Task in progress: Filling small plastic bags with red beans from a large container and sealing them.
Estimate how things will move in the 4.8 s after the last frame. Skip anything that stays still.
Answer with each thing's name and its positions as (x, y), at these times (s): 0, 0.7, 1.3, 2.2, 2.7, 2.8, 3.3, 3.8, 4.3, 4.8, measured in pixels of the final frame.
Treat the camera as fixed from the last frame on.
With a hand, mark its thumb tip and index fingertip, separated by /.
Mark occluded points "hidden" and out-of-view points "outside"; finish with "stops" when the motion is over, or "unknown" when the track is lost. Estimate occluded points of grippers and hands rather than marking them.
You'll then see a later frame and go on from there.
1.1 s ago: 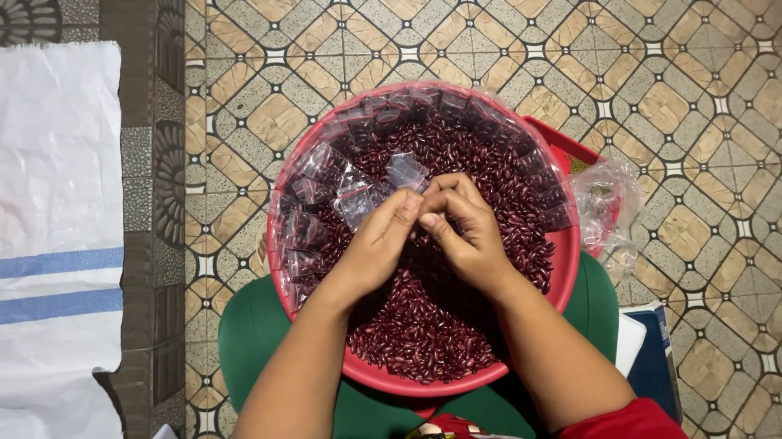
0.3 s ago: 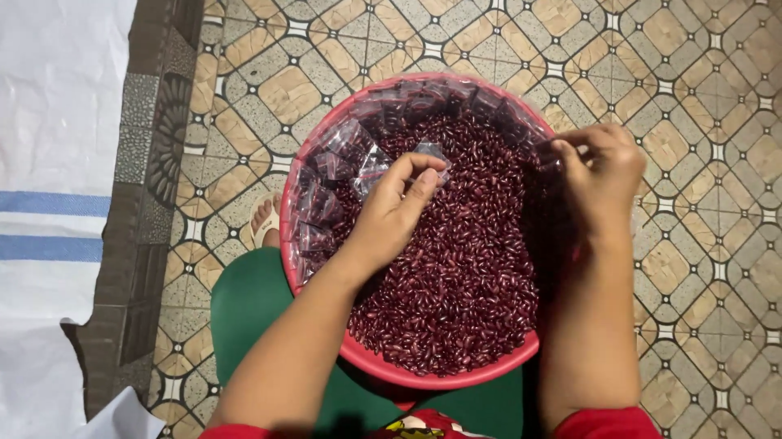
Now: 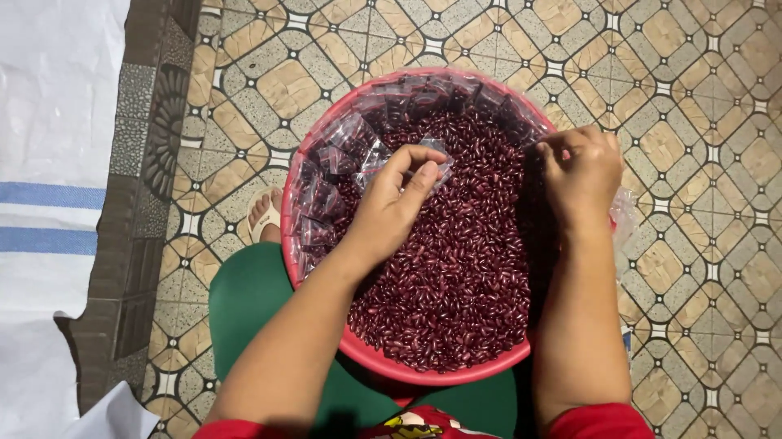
small clear zip bag: (545, 173) (568, 236) stops
small clear zip bag: hidden (411, 199) (440, 191) (441, 196) (424, 183) (425, 183) (441, 198) (460, 234) stops
handful of red beans: hidden hidden hidden hidden hidden hidden (497, 239) (510, 216) (511, 218) (518, 216)
left hand: (431, 168)/(443, 161) (403, 146)/(419, 147) (455, 214)/(458, 162) (449, 212)/(446, 181) (443, 192)/(432, 166) (447, 194)/(436, 165) (454, 214)/(451, 184) (466, 249)/(465, 218) stops
right hand: (543, 150)/(548, 147) (438, 204)/(431, 197) (455, 205)/(454, 207) (475, 188)/(474, 180) (433, 264)/(434, 216) (430, 277)/(420, 250) (498, 195)/(500, 227) (530, 167)/(524, 202) (530, 171)/(520, 207) (538, 170)/(528, 207)

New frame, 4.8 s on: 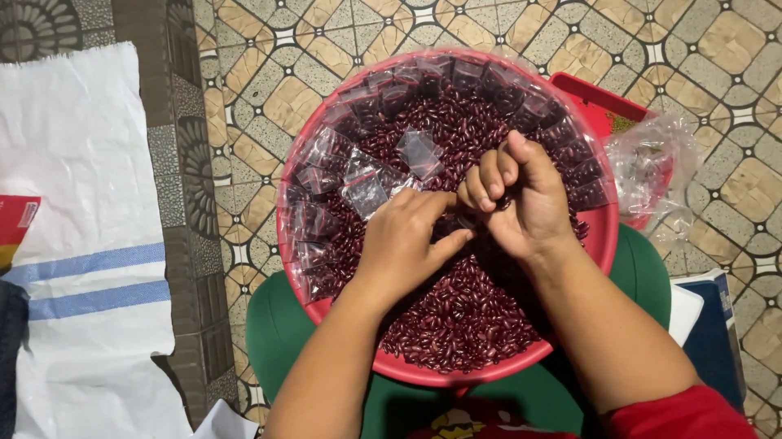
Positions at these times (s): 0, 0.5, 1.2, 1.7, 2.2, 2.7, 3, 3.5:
small clear zip bag: (452, 222) (442, 202) (440, 196) (434, 196) (436, 208) (441, 215) (437, 217) (439, 222)
left hand: (462, 235)/(453, 204) (457, 215)/(451, 183) (452, 205)/(442, 167) (446, 208)/(441, 161) (418, 187)/(452, 192) (429, 197)/(451, 210) (428, 193)/(452, 201) (433, 196)/(458, 207)
right hand: (521, 136)/(517, 183) (466, 168)/(463, 180) (461, 174)/(452, 189) (441, 193)/(441, 193) (446, 198)/(440, 189) (440, 199)/(437, 200) (440, 196)/(436, 198) (435, 201)/(440, 203)

